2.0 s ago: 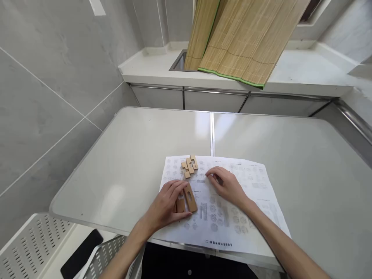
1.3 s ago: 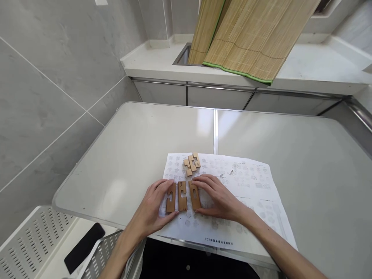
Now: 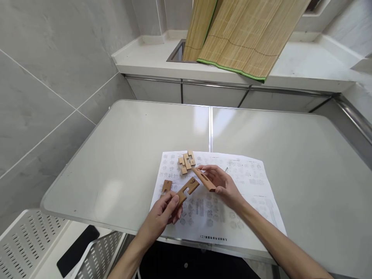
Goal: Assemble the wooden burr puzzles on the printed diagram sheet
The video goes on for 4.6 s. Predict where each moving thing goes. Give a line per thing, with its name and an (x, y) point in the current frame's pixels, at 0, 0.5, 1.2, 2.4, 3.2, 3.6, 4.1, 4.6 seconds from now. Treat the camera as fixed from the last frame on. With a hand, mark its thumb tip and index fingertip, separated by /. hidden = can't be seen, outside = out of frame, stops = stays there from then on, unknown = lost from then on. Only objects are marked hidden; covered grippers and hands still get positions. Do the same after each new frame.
dark wooden slat with side notch: (166, 188) (166, 188) (166, 188) (166, 188) (179, 197) (184, 201) (183, 188) (192, 191)
dark wooden slat marked 2: (186, 191) (189, 194) (189, 199) (193, 204) (172, 188) (171, 185) stops
dark wooden slat with closed slot: (205, 180) (200, 182) (198, 192) (191, 206) (170, 192) (169, 188) stops
left hand: (180, 195)/(177, 208) (184, 196)/(186, 208) (184, 199)/(186, 211) (187, 205)/(191, 212) (170, 193)/(173, 199) stops
right hand: (216, 191)/(202, 170) (210, 197)/(195, 174) (205, 213)/(192, 181) (202, 237)/(186, 187) (194, 218)/(186, 192) (189, 211)/(180, 196) (191, 200)/(187, 196) (191, 196)/(188, 188)

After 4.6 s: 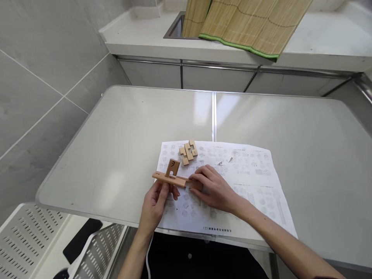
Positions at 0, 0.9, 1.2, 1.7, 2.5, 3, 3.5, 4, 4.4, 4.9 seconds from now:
dark wooden slat with side notch: (194, 184) (194, 180) (190, 183) (188, 184) (184, 199) (189, 203) (218, 154) (239, 140) stops
dark wooden slat marked 2: (171, 174) (159, 173) (169, 175) (173, 175) (187, 199) (192, 203) (215, 152) (238, 140) stops
dark wooden slat with closed slot: (169, 180) (160, 177) (166, 181) (171, 181) (185, 190) (192, 196) (217, 152) (239, 140) stops
left hand: (168, 184)/(174, 188) (160, 182)/(168, 182) (170, 188)/(175, 190) (176, 188)/(182, 185) (187, 205)/(185, 214) (192, 207)/(194, 211) (186, 197)/(189, 202) stops
right hand: (193, 188)/(189, 180) (201, 178)/(195, 177) (200, 180)/(194, 178) (198, 182)/(194, 177) (192, 192)/(190, 186) (198, 195)/(197, 188) (227, 147)/(224, 148) (249, 135)/(249, 139) (247, 138)/(247, 140) (245, 144)/(248, 142)

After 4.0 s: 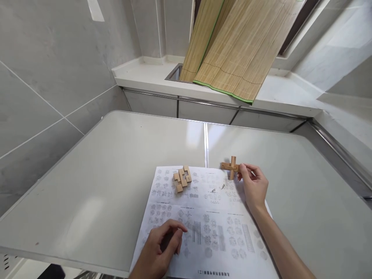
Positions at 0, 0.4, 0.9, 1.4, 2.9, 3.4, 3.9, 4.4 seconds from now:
dark wooden slat marked 2: (231, 167) (230, 168) (232, 169) (238, 173) stops
pale notched wooden bar: (178, 182) (178, 182) (178, 182) (178, 182) (174, 203) (171, 207) (171, 207) (171, 203)
pale notched wooden bar: (183, 177) (183, 177) (183, 177) (183, 177) (176, 198) (176, 206) (180, 208) (181, 205)
pale notched wooden bar: (188, 174) (188, 174) (188, 174) (189, 173) (186, 184) (188, 191) (191, 191) (191, 191)
left hand: (182, 229)/(185, 237) (183, 229)/(185, 237) (183, 230)/(186, 237) (169, 211)/(175, 213) (160, 231)/(167, 229) (160, 232)/(166, 232) (160, 219)/(165, 217) (171, 210)/(173, 195)
right hand: (241, 165)/(241, 168) (240, 166)/(240, 168) (239, 173)/(241, 171) (182, 203)/(178, 186) (179, 211)/(175, 201) (180, 216)/(179, 204) (189, 210)/(185, 202) (191, 205)/(188, 199)

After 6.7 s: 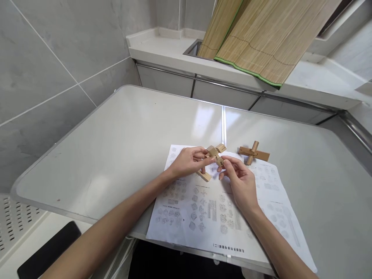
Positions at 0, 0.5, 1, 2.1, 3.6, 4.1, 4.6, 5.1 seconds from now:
pale notched wooden bar: (216, 152) (215, 151) (219, 153) (222, 156) (209, 151) (209, 151) (209, 151) (205, 150)
pale notched wooden bar: (204, 175) (204, 175) (204, 175) (204, 175) (209, 181) (207, 172) (205, 170) (205, 171)
left hand: (219, 160)/(213, 163) (218, 161)/(212, 162) (216, 159)/(213, 159) (218, 162)/(216, 163) (213, 179)/(198, 170) (213, 184)/(197, 170) (213, 180)/(198, 168) (201, 153)/(198, 150)
right hand: (225, 160)/(220, 159) (223, 165)/(222, 160) (217, 166)/(215, 163) (219, 164)/(223, 162) (226, 162)/(224, 159) stops

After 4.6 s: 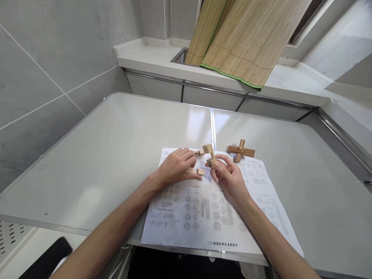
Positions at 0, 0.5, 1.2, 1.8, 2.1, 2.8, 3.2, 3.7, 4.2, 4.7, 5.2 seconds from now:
pale notched wooden bar: (198, 153) (195, 152) (209, 155) (211, 157) (202, 148) (196, 152) (200, 166) (200, 168) (205, 167) (206, 167) (216, 162)
pale notched wooden bar: (196, 171) (195, 172) (195, 172) (195, 172) (193, 171) (210, 161) (208, 162) (207, 162) (206, 161) (207, 163) (215, 159)
pale notched wooden bar: (210, 156) (209, 156) (209, 155) (206, 155) (198, 147) (194, 148) (198, 159) (203, 163) (205, 163) (206, 163) (215, 160)
left hand: (205, 180)/(190, 170) (193, 155)/(190, 153) (204, 157)/(199, 161) (207, 160)/(205, 162) (198, 148)/(197, 155) (191, 142)/(192, 157) (201, 152)/(203, 164) (202, 156)/(212, 159) (212, 179)/(214, 158) (212, 180)/(213, 156) (210, 177)/(211, 149)
right hand: (215, 162)/(214, 159) (213, 162)/(213, 160) (211, 163)/(217, 161) (208, 164)/(214, 161) (201, 169)/(205, 166) (213, 166)/(212, 163) (211, 167)/(212, 163) (207, 167)/(209, 164) (209, 163)/(207, 159) (211, 163)/(209, 162) (221, 157)/(214, 158)

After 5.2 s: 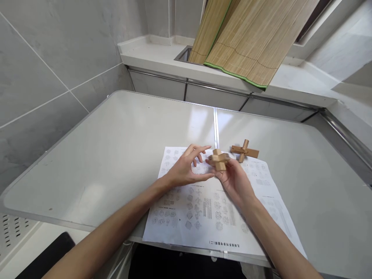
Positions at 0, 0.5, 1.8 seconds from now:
pale notched wooden bar: (219, 161) (231, 154) (248, 149)
pale notched wooden bar: (219, 158) (232, 155) (249, 147)
pale notched wooden bar: (219, 160) (232, 153) (248, 148)
left hand: (213, 176)/(214, 148) (210, 169)/(210, 155) (211, 157)/(207, 160)
right hand: (224, 157)/(217, 157) (232, 154)/(232, 153) (275, 208)/(265, 213)

